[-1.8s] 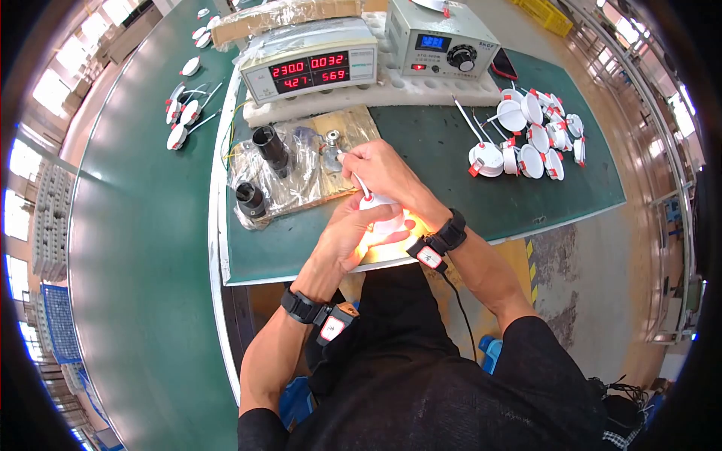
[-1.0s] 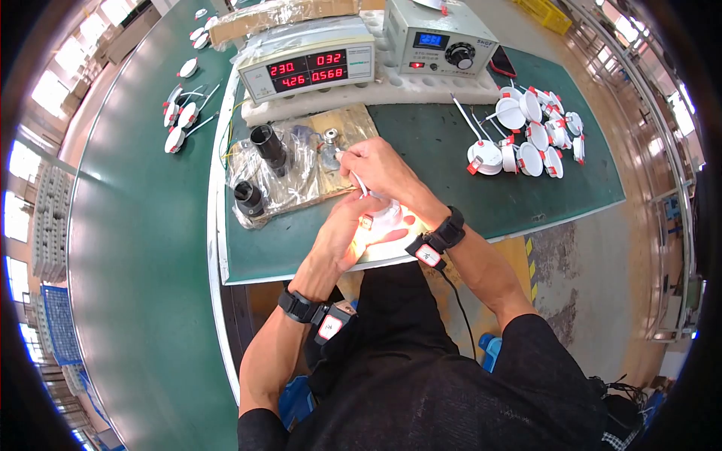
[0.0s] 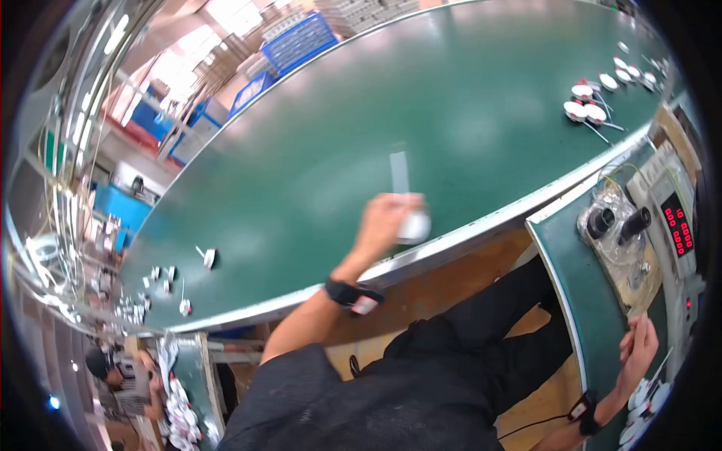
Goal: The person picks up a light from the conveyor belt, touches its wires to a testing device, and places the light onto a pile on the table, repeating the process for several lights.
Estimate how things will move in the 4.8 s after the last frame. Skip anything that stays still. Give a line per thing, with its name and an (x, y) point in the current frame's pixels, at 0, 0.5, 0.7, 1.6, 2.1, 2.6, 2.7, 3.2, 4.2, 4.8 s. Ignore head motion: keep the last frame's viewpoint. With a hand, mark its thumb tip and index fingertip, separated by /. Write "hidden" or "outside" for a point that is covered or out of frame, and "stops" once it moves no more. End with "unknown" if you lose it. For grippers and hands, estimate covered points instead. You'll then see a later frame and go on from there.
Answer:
bunch of white downlights with wires: (584, 105) (584, 105) (584, 105) (537, 116) (658, 273) (659, 368) stops
white round downlight with red clips: hidden hidden hidden hidden hidden hidden hidden (621, 385) (601, 377) (611, 365)
left hand: (415, 199)/(419, 209) (430, 123)/(422, 107) (546, 123)/(545, 93) (570, 97)/(566, 95) unknown
right hand: (646, 316)/(633, 325) (668, 349)/(666, 346) (658, 362)/(659, 357) unknown

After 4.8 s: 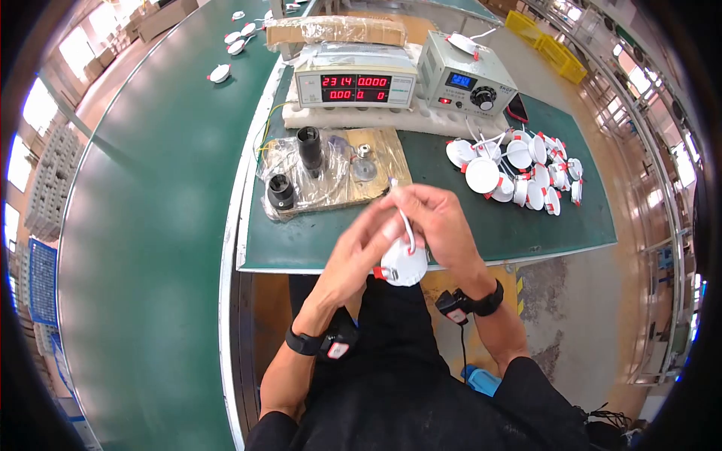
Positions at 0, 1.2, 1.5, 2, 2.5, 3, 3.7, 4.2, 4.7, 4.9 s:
white round downlight with red clips: (404, 263) (388, 222) stops
right hand: (400, 190)/(385, 210) (372, 170)/(377, 191) (372, 172)/(379, 191) (372, 170)/(380, 190) (373, 171)/(379, 191) stops

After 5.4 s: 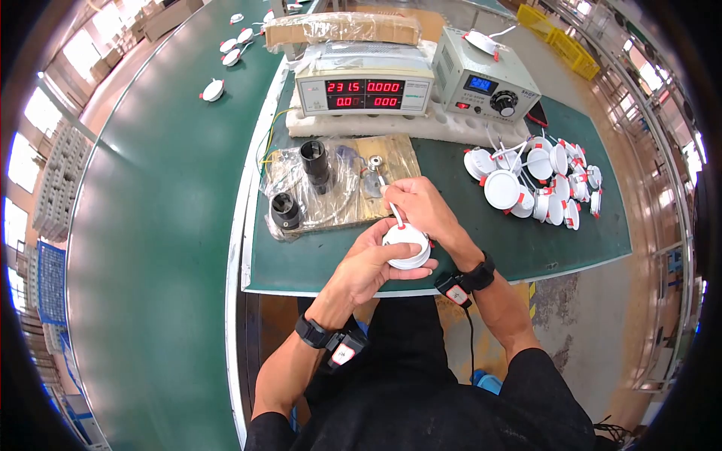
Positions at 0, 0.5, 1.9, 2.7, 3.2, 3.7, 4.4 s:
white round downlight with red clips: (406, 247) (407, 246) (408, 245) (405, 247) (406, 246) (407, 249) (428, 312)
left hand: (417, 247)/(416, 226) (424, 245)/(416, 229) (390, 219)/(421, 228) (409, 245)/(415, 227) (408, 244)/(414, 225) (407, 240)/(415, 225) (438, 334)/(442, 285)
right hand: (389, 192)/(394, 211) (388, 190)/(393, 209) (387, 189)/(392, 209) (386, 188)/(392, 209) (386, 189)/(392, 208) (388, 189)/(395, 209) (411, 231)/(415, 248)

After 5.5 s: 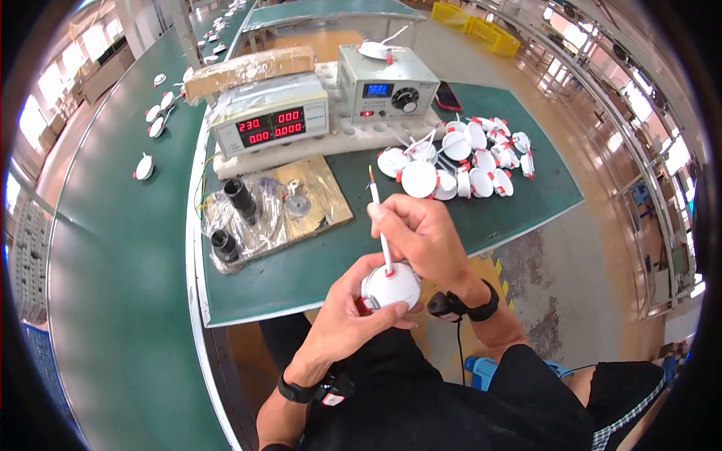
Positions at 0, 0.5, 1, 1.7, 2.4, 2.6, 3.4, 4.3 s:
white round downlight with red clips: (391, 289) (377, 293) (351, 291) (337, 256) (335, 253) (365, 192) (567, 192) (401, 69)
left hand: (406, 303)/(402, 259) (397, 307)/(387, 266) (362, 299)/(356, 263) (333, 250)/(339, 234) (327, 246)/(337, 233) (316, 255)/(309, 233) (236, 328)/(232, 308) (134, 422)/(129, 409)
right hand: (375, 211)/(380, 238) (347, 217)/(354, 242) (317, 221)/(325, 241) (304, 207)/(313, 226) (302, 207)/(312, 225) (394, 143)/(387, 160) (588, 184)/(577, 185) (444, 60)/(430, 62)

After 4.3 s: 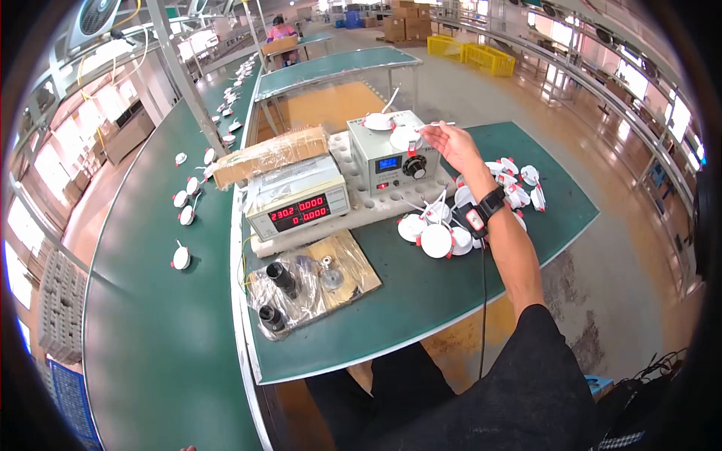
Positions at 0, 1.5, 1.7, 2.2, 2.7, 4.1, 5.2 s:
white round downlight with red clips: (180, 257) (192, 315) (292, 368) (372, 397) (362, 402) (360, 340) (360, 323)
left hand: outside/(185, 450) (175, 323)/(189, 313) (286, 375)/(306, 357) (302, 374)/(299, 358) (307, 349)/(324, 348) (320, 319)/(326, 311) (360, 319)/(361, 299)
right hand: (442, 121)/(430, 126) (356, 322)/(345, 313) (307, 342)/(296, 333) (351, 369)/(344, 367) (343, 376)/(342, 374) (336, 304)/(344, 318) (331, 276)/(334, 291)

